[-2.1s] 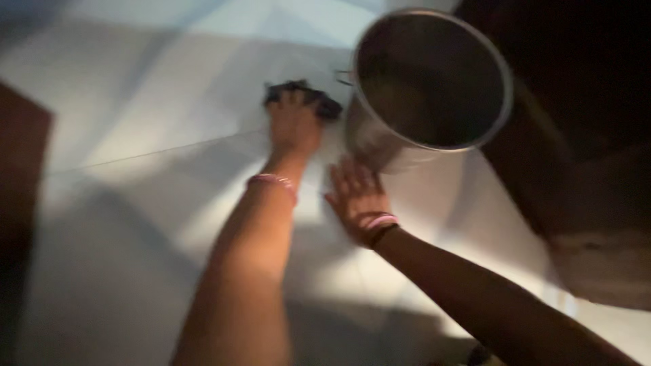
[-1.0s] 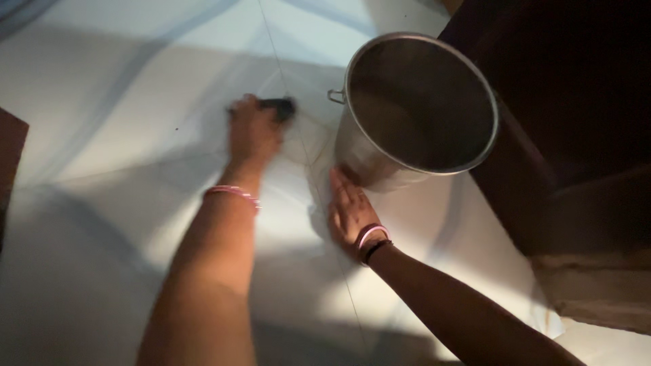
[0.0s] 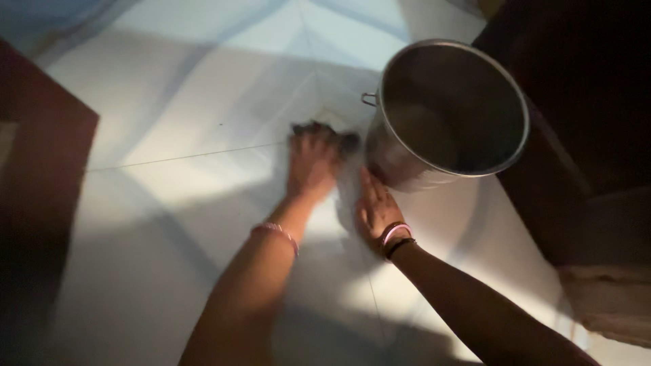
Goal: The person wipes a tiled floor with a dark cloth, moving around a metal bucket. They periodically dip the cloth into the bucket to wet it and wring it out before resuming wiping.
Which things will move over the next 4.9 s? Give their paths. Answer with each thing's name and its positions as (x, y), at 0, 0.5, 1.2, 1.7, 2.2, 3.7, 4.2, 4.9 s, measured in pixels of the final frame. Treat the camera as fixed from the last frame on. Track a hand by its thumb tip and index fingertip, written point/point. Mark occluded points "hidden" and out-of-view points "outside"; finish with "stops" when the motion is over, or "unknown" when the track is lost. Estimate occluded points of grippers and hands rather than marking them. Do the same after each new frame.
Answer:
dark grey cloth: (323, 139) (134, 137) (224, 151) (236, 133) (193, 152) (327, 231) (104, 191) (252, 229)
left hand: (336, 156)/(339, 137) (166, 151)/(147, 129) (231, 169)/(228, 151) (245, 152)/(247, 136) (208, 162)/(206, 152) (348, 237)/(346, 215) (127, 200)/(109, 187) (270, 235)/(261, 219)
right hand: (361, 203)/(366, 168) (355, 199)/(357, 163) (347, 196)/(359, 165) (346, 196)/(357, 166) (345, 196)/(358, 164) (361, 200)/(349, 172) (364, 198)/(349, 172) (363, 177)/(355, 165)

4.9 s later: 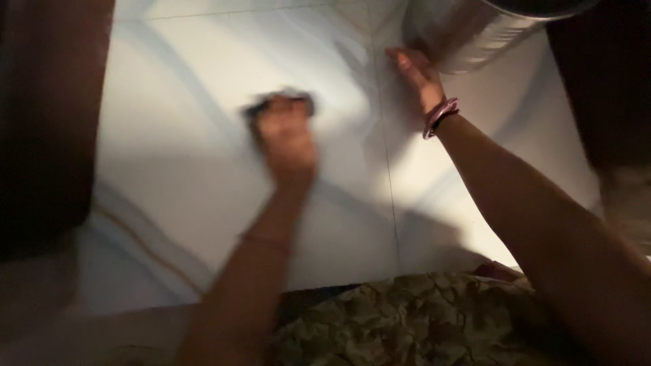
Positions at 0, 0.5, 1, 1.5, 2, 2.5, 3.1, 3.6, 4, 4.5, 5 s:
dark grey cloth: (280, 110) (215, 93) (266, 91) (335, 123) (213, 133) (338, 134) (309, 152) (367, 144) (274, 126) (209, 149) (388, 181)
left hand: (297, 119)/(290, 100) (229, 104)/(222, 97) (288, 98)/(279, 85) (348, 137)/(349, 128) (245, 137)/(234, 128) (344, 101)/(338, 104) (321, 133)/(303, 97) (380, 123)/(370, 89) (282, 105)/(271, 85) (208, 126)/(179, 108) (403, 171)/(403, 137)
right hand: (401, 62)/(392, 52) (392, 91)/(386, 81) (397, 77)/(388, 76) (399, 80)/(393, 85) (376, 140)/(382, 111) (376, 145)/(383, 117) (378, 142)/(383, 113) (380, 91)/(390, 109) (375, 112)/(390, 116) (383, 130)/(387, 118) (401, 113)/(403, 119)

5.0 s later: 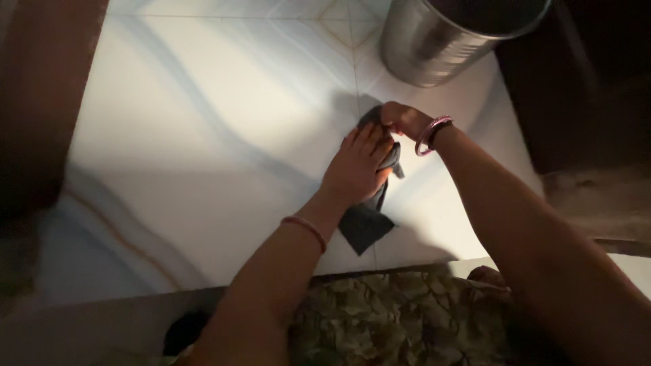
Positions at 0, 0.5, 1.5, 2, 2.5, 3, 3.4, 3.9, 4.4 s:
dark grey cloth: (372, 183) (234, 163) (344, 132) (170, 131) (274, 69) (219, 85) (221, 27) (329, 102) (204, 3)
left hand: (387, 174)/(388, 141) (245, 147)/(240, 122) (346, 99)/(348, 87) (152, 101)/(118, 87) (279, 48)/(259, 22) (228, 63)/(205, 30) outside (348, 85)/(351, 56) outside
right hand: (387, 118)/(389, 124) (382, 127)/(380, 128) (391, 100)/(391, 102) (361, 112)/(370, 83) (367, 102)/(374, 78) (387, 89)/(390, 74) (380, 92)/(385, 68) stops

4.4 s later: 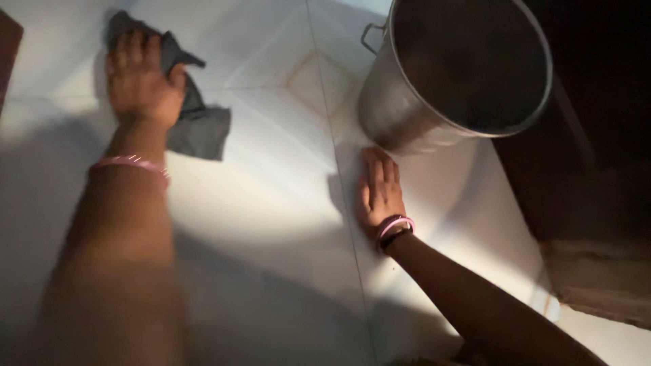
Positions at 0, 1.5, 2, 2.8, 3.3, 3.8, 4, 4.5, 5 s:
dark grey cloth: (175, 91) (358, 215) (338, 200) (360, 190) (421, 209) (431, 346) (498, 355) (433, 243) (429, 229)
left hand: (185, 67)/(154, 35) (336, 192)/(345, 185) (257, 150)/(266, 163) (369, 218)/(359, 185) (407, 214)/(421, 205) outside/(431, 347) (481, 321)/(484, 329) (390, 198)/(386, 195) (377, 227)/(379, 200)
right hand: (365, 183)/(367, 152) (409, 197)/(380, 208) (391, 230)/(386, 215) (393, 246)/(393, 184) (432, 254)/(441, 225) (469, 360)/(460, 350) (535, 325)/(521, 322) (505, 257)/(526, 231) (418, 271)/(437, 210)

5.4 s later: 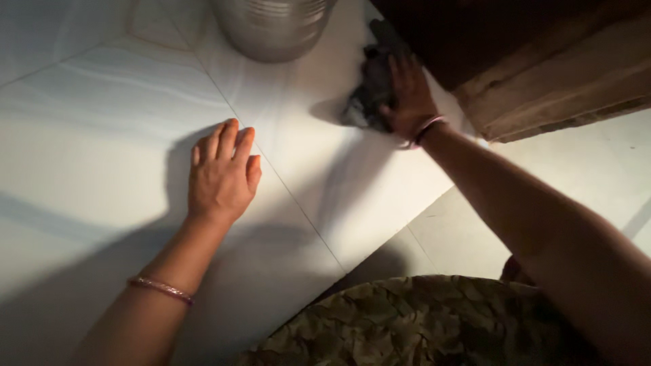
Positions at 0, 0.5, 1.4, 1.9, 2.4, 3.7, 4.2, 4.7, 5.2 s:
dark grey cloth: (378, 83) (400, 154) (311, 133) (332, 114) (269, 293) (186, 117) (359, 111) (404, 65) (476, 133)
left hand: (259, 158)/(249, 131) (256, 153)/(246, 127) (217, 142)/(195, 123) (233, 151)/(218, 132) (223, 139)/(224, 131) (222, 113)/(190, 79) (383, 109)/(374, 74) (433, 69)/(422, 35) (493, 151)/(499, 122)
right hand: (379, 114)/(390, 61) (415, 195)/(404, 137) (326, 171)/(317, 112) (336, 151)/(339, 90) (304, 304)/(282, 286) (373, 129)/(387, 93) (395, 122)/(405, 96) (442, 100)/(455, 79) (509, 148)/(503, 138)

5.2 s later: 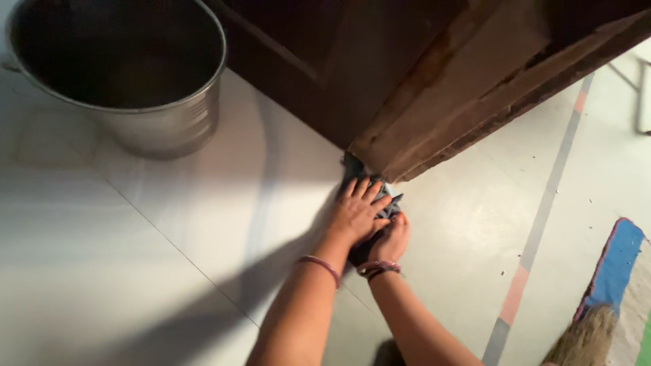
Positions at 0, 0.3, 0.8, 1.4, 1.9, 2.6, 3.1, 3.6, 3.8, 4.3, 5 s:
dark grey cloth: (368, 205) (272, 191) (273, 256) (46, 216) (234, 248) (78, 211) (110, 286) (139, 216) (193, 254) outside (182, 259)
left hand: (384, 219)/(385, 193) (295, 195)/(288, 169) (292, 260)/(287, 228) (90, 197)/(44, 179) (258, 241)/(245, 213) (122, 198)/(87, 175) (143, 291)/(138, 254) (173, 210)/(147, 182) (218, 262)/(207, 230) outside (209, 259)/(196, 227)
right hand: (396, 215)/(392, 205) (329, 217)/(338, 198) (303, 222)/(308, 208) (285, 231)/(295, 206) (274, 246)/(277, 219) (229, 258)/(214, 220) (214, 248)/(217, 212) (208, 247)/(215, 209) (207, 248)/(216, 209) (208, 248)/(212, 216) (203, 245)/(213, 212)

